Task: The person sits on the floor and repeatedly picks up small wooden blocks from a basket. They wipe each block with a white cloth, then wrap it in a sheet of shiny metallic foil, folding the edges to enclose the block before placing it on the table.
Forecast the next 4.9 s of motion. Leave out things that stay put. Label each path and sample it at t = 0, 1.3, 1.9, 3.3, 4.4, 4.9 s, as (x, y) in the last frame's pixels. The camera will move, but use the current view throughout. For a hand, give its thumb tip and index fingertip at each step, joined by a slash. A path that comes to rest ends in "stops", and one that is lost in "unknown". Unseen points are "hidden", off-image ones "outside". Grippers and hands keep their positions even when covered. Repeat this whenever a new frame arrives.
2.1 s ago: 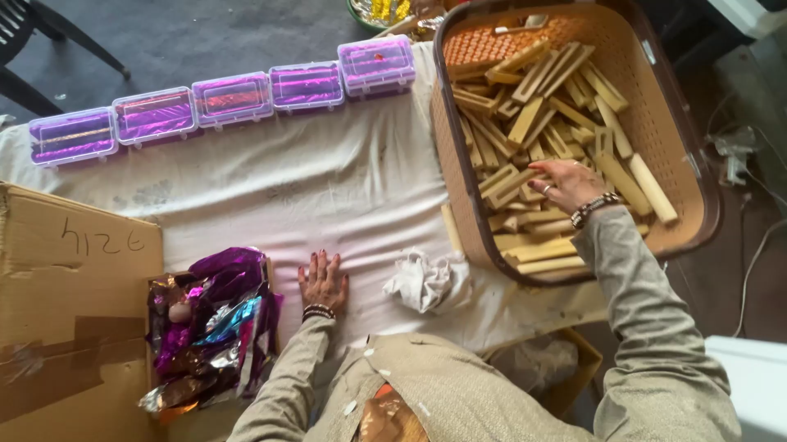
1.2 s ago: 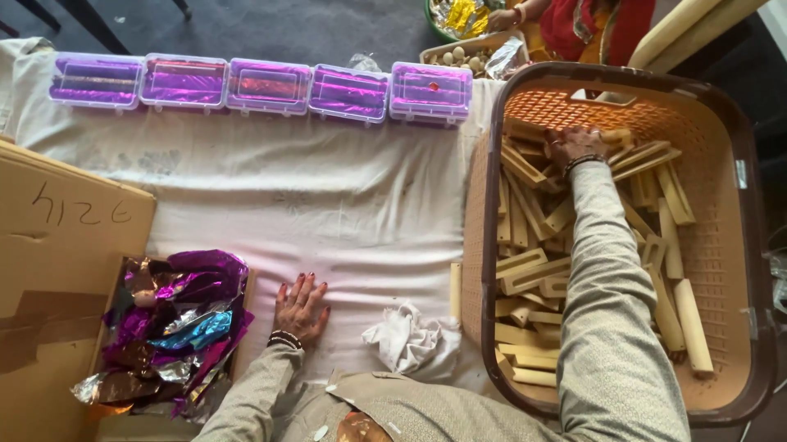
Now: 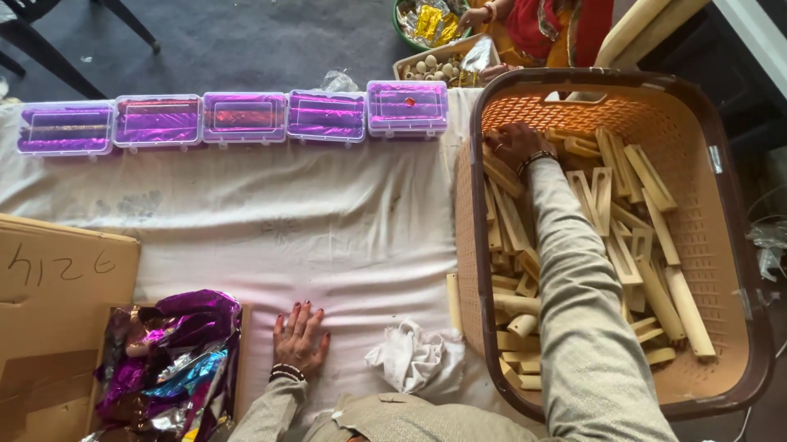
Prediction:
slotted wooden block: hidden hidden hidden hidden (327, 301) (329, 344)
slotted wooden block: hidden hidden hidden outside (404, 414) outside
left hand: (325, 335)/(319, 309) (320, 332)/(313, 307) (322, 337)/(317, 311) (386, 376)/(371, 312) (309, 293)/(303, 282) (342, 363)/(331, 327)
right hand: (486, 141)/(492, 133) (610, 175)/(634, 157) (572, 153)/(598, 136) (452, 394)/(473, 364) (496, 290)/(502, 284) (397, 377)/(401, 338)

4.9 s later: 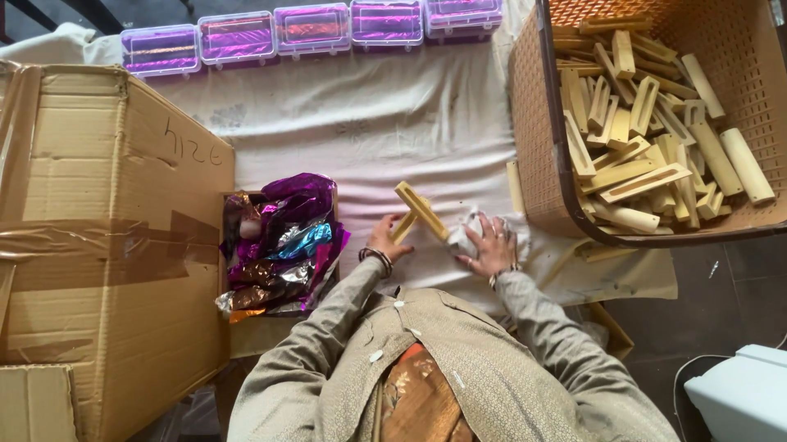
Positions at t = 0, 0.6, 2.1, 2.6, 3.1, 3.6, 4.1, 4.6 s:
white cloth: (477, 233) (406, 223) (472, 155) (497, 153) (432, 237) (443, 207) (454, 187) (440, 206)
slotted wooden block: (403, 226) (431, 181) (437, 182) (448, 191) (372, 154) stops
left hand: (413, 247)/(400, 218) (404, 212)/(410, 219) (417, 198)/(428, 192) (427, 207)/(430, 203) (415, 228)/(427, 205) (448, 223)/(445, 222) (437, 200)/(439, 207) (440, 212)/(441, 212)
right hand: (462, 259)/(464, 223) (413, 225)/(415, 210) (481, 142)/(469, 149) (491, 147)/(486, 151) (439, 248)/(438, 221) (418, 216)/(433, 203) (453, 176)/(437, 179) (461, 196)/(452, 181)

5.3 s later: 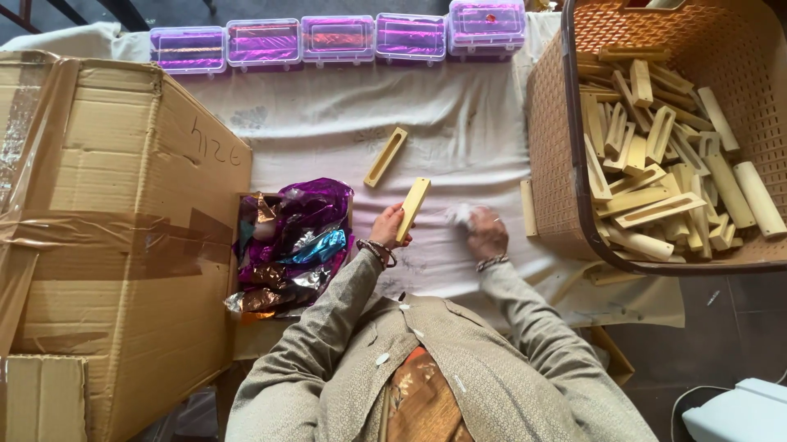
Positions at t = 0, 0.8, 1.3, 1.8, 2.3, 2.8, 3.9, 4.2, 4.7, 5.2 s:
white cloth: (465, 217) (445, 204) (510, 196) (492, 211) (479, 184) (491, 206) (501, 235) stops
slotted wooden block: (386, 156) (386, 156) (386, 156) (408, 168) (445, 209) (455, 221) (431, 211) (432, 229) (425, 239) hidden
slotted wooden block: (412, 209) (441, 186) (438, 216) (428, 224) (428, 224) (428, 224) (435, 236) (451, 209) (427, 228) (423, 229)
left hand: (401, 211)/(406, 204) (431, 215)/(424, 194) (423, 213)/(424, 205) (404, 187)/(398, 188) (430, 226)/(436, 231) (444, 235)/(443, 219) (413, 225)/(419, 230) (417, 238)/(418, 216) (411, 241)/(410, 216) (278, 240)/(266, 229)
right hand: (463, 219)/(467, 211) (465, 195)/(451, 194) (504, 194)/(511, 193) (482, 212)/(496, 205) (483, 172)/(481, 184) (489, 187)/(482, 190) (452, 236)/(454, 219) (469, 216)/(475, 199) (445, 235)/(446, 218) (401, 216)/(402, 205)

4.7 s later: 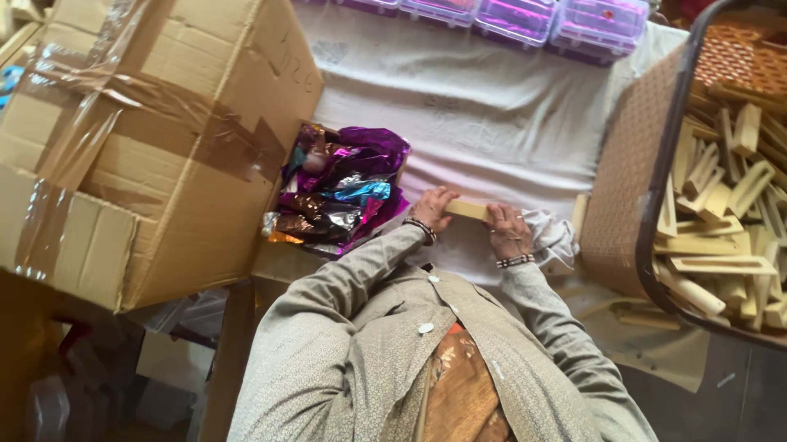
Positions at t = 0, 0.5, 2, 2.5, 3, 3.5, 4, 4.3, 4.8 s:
slotted wooden block: (466, 216) hidden (453, 205) hidden hidden hidden hidden hidden hidden
slotted wooden block: (467, 209) (464, 207) (464, 207) (464, 207) (464, 207) (464, 207) (447, 204) (499, 199) (454, 180)
purple and silver foil sheet: (370, 151) (370, 151) (466, 150) (462, 176) (449, 169) (441, 161) (421, 128) (440, 152) (460, 204)
left hand: (446, 216)/(454, 192) (326, 171)/(318, 156) (349, 189)/(335, 163) (429, 186)/(425, 170) (425, 170)/(430, 170) (398, 159)/(408, 154) (418, 136)/(422, 123) (440, 190)/(445, 184) (448, 255)/(457, 232)
right hand: (483, 220)/(490, 204) (450, 186)/(454, 176) (491, 173)/(495, 164) (438, 206)/(442, 204) (485, 181)/(475, 181) (485, 181)/(490, 166) (462, 215)/(463, 196) (502, 220)/(515, 204) (475, 190)/(472, 185)

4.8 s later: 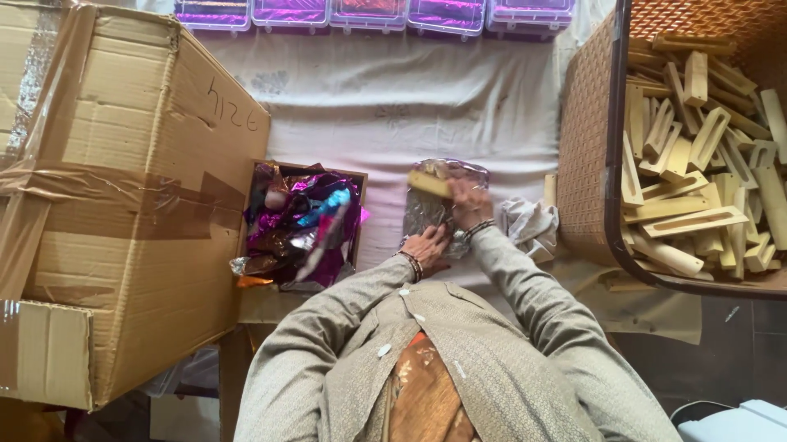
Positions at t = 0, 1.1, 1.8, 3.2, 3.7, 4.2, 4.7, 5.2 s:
slotted wooden block: (434, 185) (451, 211) (451, 211) (450, 207) (442, 203) (435, 202) (444, 212) (449, 209)
purple and silver foil sheet: (445, 206) (447, 208) (452, 203) (450, 206) (446, 188) stops
left hand: (445, 260)/(449, 235) (429, 159)/(427, 159) (436, 175)/(431, 168) (429, 235)/(444, 226) (434, 226)/(439, 220) (413, 217)/(417, 182) (433, 240)/(436, 215) (429, 215)/(431, 205)
right hand: (457, 190)/(452, 186) (475, 219)/(467, 203) (481, 216)/(468, 202) (480, 222)/(470, 202) (466, 219)/(459, 198) (447, 217)/(446, 196) (459, 223)/(447, 203) (461, 219)/(461, 199)

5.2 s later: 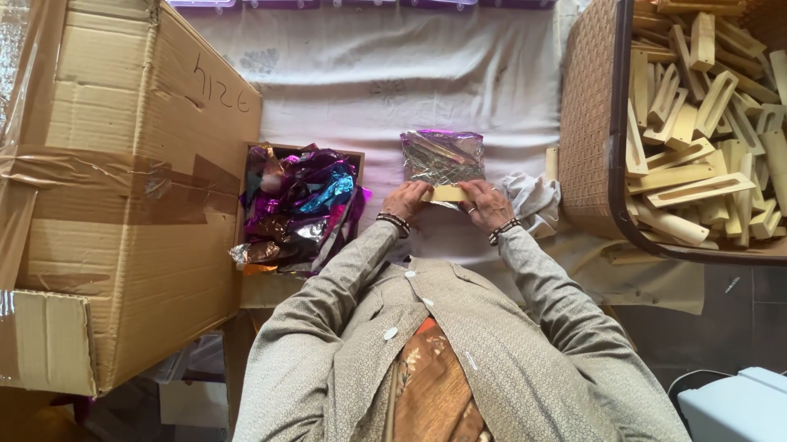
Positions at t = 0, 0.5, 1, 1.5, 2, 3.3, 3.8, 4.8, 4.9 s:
left hand: (428, 199)/(429, 189) (418, 199)/(428, 188) (422, 183)/(423, 176) (425, 182)/(430, 166) (424, 190)/(428, 171) (419, 176)/(413, 170) (422, 180)/(422, 171) (423, 163)/(426, 154) (421, 161)/(424, 154)
right hand: (461, 203)/(460, 182) (460, 200)/(458, 182) (472, 179)/(471, 174) (473, 193)/(457, 177) (470, 186)/(456, 171) (462, 182)/(464, 166) (464, 191)/(461, 176) (465, 172)/(458, 160) (462, 169)/(460, 160)

